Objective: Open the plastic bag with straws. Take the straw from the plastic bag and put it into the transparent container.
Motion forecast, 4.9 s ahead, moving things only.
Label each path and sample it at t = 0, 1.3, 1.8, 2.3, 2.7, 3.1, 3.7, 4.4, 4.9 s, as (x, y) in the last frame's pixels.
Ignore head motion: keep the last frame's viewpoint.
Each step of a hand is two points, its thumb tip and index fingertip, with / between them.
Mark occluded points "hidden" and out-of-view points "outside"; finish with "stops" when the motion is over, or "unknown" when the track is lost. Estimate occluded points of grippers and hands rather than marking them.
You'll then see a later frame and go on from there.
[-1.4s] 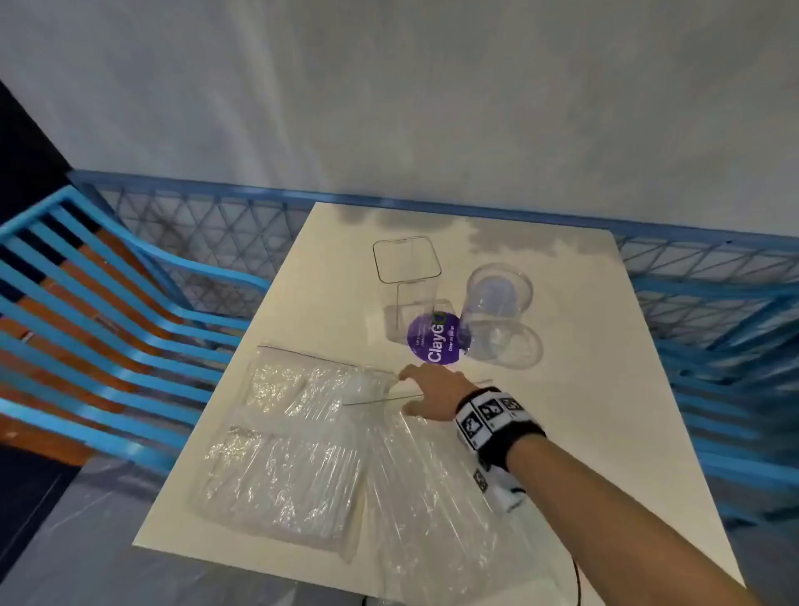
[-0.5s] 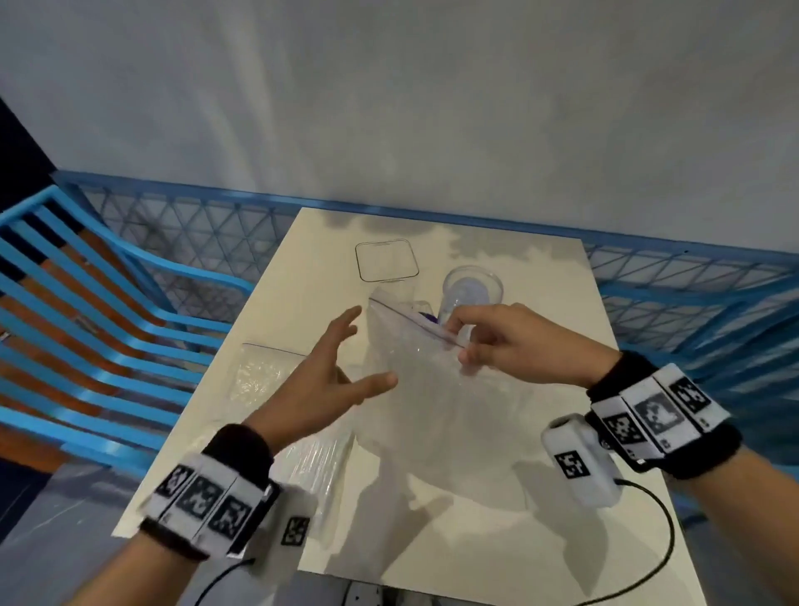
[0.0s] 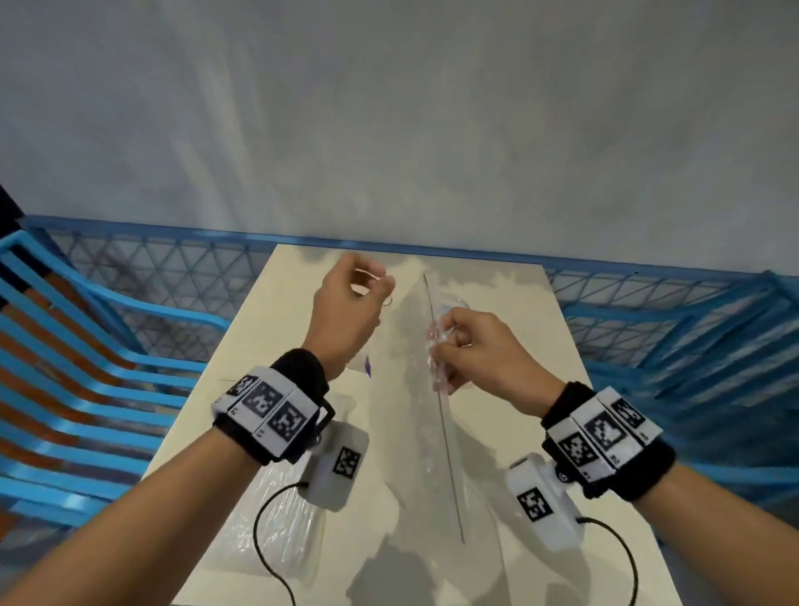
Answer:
clear zip bag of transparent straws: (422, 419) (390, 419) (390, 420) (402, 397) (402, 398) (400, 407) (412, 433) (411, 424) (407, 419)
left hand: (396, 278)/(387, 276) (394, 323)/(395, 314) (374, 310)/(396, 328) (327, 329)/(370, 323) (311, 365)/(349, 319) (336, 416)/(364, 343) (383, 484)/(395, 375) (399, 385)/(375, 352) (382, 437)/(370, 388)
right hand: (438, 350)/(433, 341) (414, 326)/(403, 333) (399, 331)/(401, 327) (451, 357)/(452, 370) (480, 373)/(478, 379) (462, 388)/(457, 399) (442, 425)/(426, 412) (462, 380)/(460, 388) (449, 386)/(439, 382)

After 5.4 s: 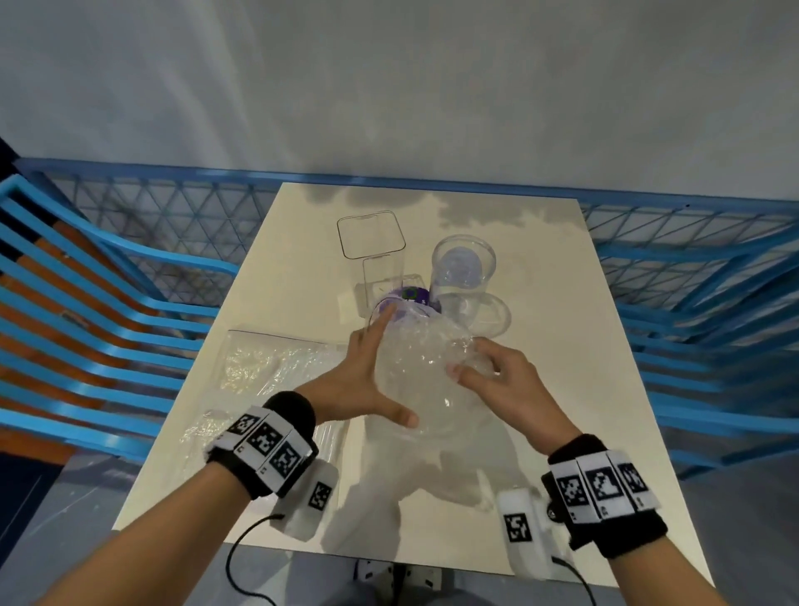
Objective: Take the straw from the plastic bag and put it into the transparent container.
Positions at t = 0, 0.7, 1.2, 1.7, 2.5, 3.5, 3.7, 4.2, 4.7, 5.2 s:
clear zip bag of transparent straws: (424, 381) (429, 402) (392, 370) (283, 309) (263, 274) (305, 291) (305, 294) (308, 293) (307, 293) (296, 293)
bunch of clear wrapped straws: hidden hidden hidden hidden hidden (303, 222) (316, 192) (391, 156) (378, 233) (331, 196)
left hand: (419, 419)/(396, 303) (429, 426)/(398, 349) (391, 364)/(368, 329) (284, 297)/(257, 255) (265, 274)/(263, 252) (297, 283)/(292, 255) (293, 283)/(287, 257) (294, 284)/(283, 267) (292, 288)/(279, 273) (284, 290)/(275, 273)
right hand: (448, 365)/(446, 353) (467, 357)/(460, 358) (436, 304)/(429, 303) (351, 274)/(329, 254) (258, 253)/(283, 215) (298, 173)/(294, 167) (321, 118)/(312, 108) (399, 68)/(402, 59) (357, 191)/(393, 180) (259, 249)/(288, 202)

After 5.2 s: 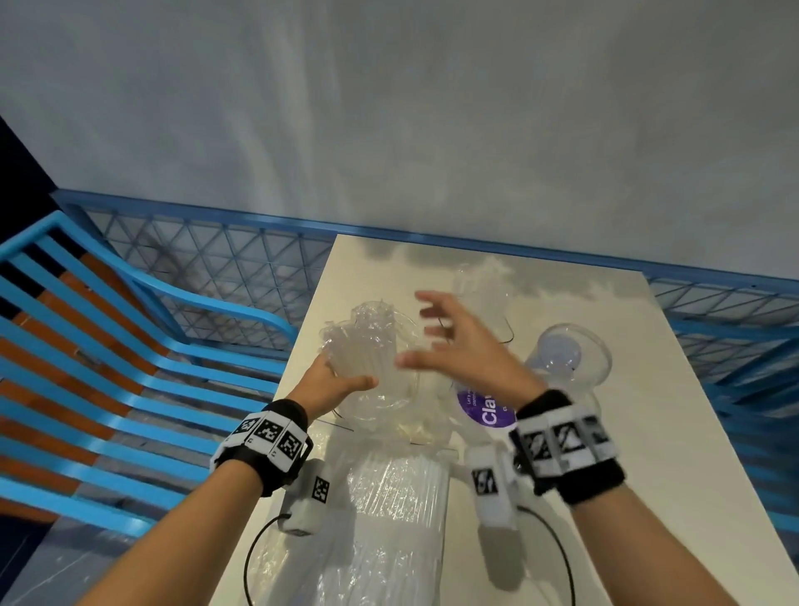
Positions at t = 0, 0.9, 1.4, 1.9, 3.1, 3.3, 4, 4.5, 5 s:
clear zip bag of transparent straws: (387, 381) (390, 387) (402, 386) (401, 390) (400, 385) (400, 383) (384, 383) (390, 384) (401, 386)
bunch of clear wrapped straws: hidden (448, 301) (441, 327) (419, 353) (461, 307) hidden hidden hidden hidden
bunch of clear wrapped straws: hidden hidden hidden hidden hidden hidden hidden (425, 340) (529, 231)
left hand: (380, 381)/(358, 353) (381, 381)/(366, 350) (395, 376)/(382, 344) (396, 369)/(387, 346) (390, 372)/(384, 350) (389, 371)/(384, 350) (373, 375)/(370, 350) (376, 373)/(371, 348) (380, 382)/(371, 354)
right hand: (393, 358)/(412, 295) (453, 238)/(449, 247) (426, 292)/(424, 276) (384, 336)/(397, 304) (446, 273)/(448, 234) (454, 275)/(463, 274) (367, 371)/(412, 293) (417, 300)/(419, 296) (555, 172)/(552, 173)

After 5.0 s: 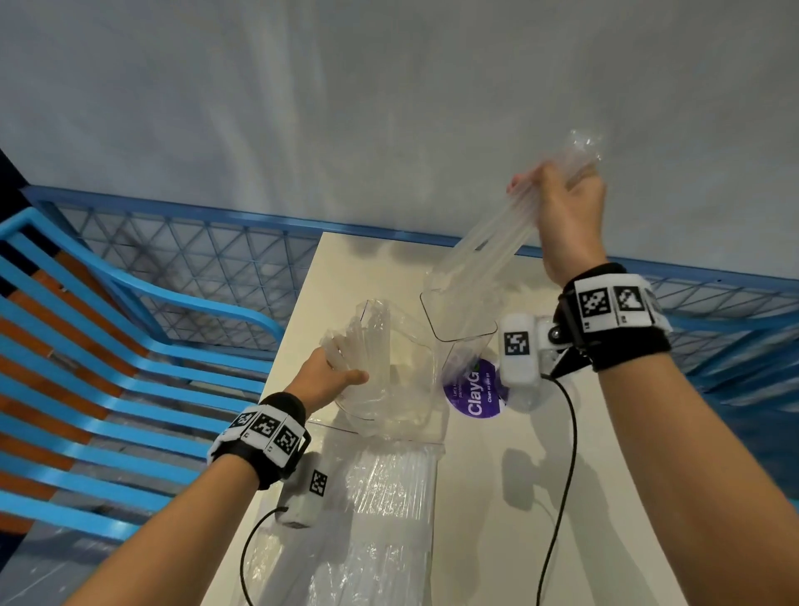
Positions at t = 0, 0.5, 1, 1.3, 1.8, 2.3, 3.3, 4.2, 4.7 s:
bunch of clear wrapped straws: (512, 225) (454, 283) (443, 295) hidden hidden hidden hidden hidden hidden
bunch of clear wrapped straws: hidden hidden hidden hidden hidden (403, 349) (481, 273) (451, 279) hidden
right hand: (535, 168)/(532, 170) (439, 252)/(472, 210) (419, 262)/(414, 221) (451, 254)/(442, 247) (382, 350)/(392, 297) (395, 312)/(399, 305) (489, 220)/(504, 212) (438, 253)/(466, 217) (421, 261)/(418, 239)

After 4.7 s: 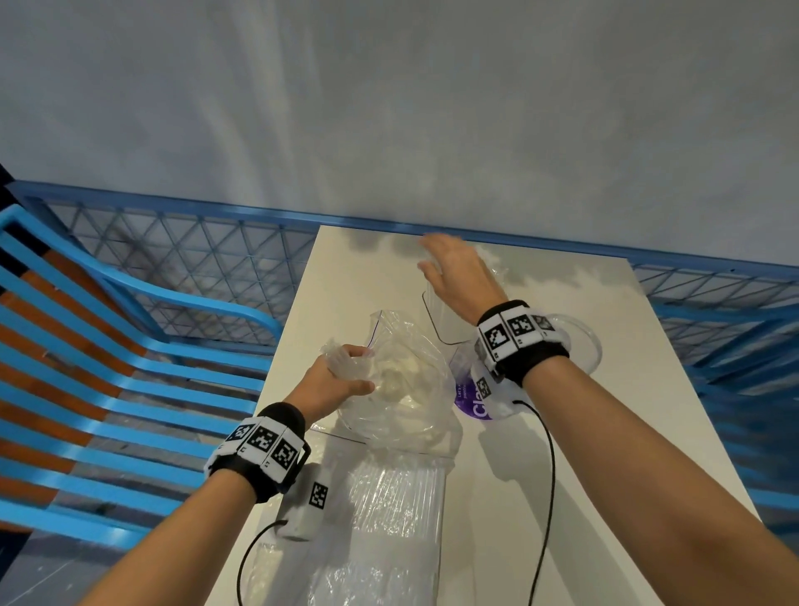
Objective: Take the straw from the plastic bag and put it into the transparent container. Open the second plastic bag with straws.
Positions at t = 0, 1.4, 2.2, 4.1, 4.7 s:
clear zip bag of transparent straws: (404, 385) (401, 375) (361, 336) (339, 364) (339, 364)
bunch of clear wrapped straws: hidden (436, 312) (470, 296) hidden hidden
left hand: (376, 383)/(374, 351) (372, 367)/(369, 326) (338, 329)/(323, 309) unknown
right hand: (423, 260)/(420, 236) (440, 266)/(440, 265) (461, 254)/(483, 217) unknown

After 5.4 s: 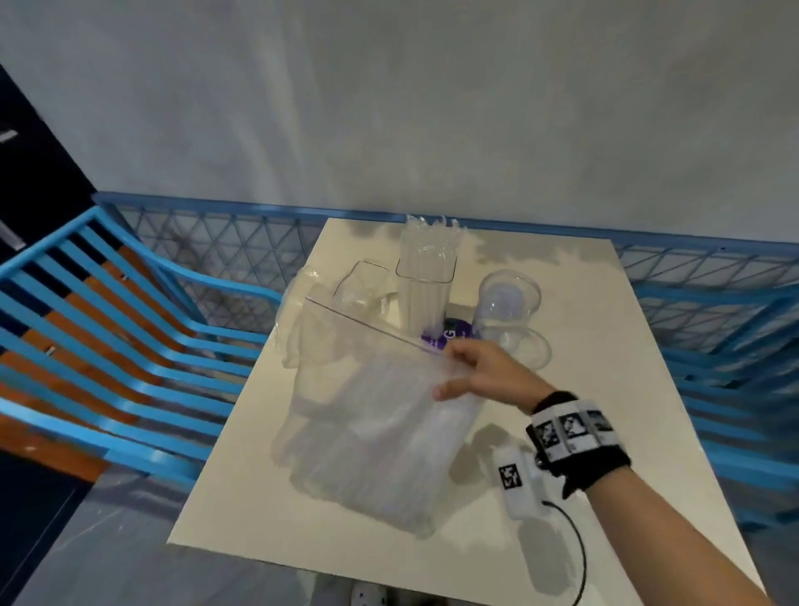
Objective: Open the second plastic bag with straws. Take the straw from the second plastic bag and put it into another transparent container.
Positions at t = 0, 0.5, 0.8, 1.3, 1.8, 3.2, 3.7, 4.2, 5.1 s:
clear zip bag of white straws: (363, 404) (413, 363) (422, 367) (408, 393) (443, 440) (426, 419) (404, 400) (410, 415) (435, 409)

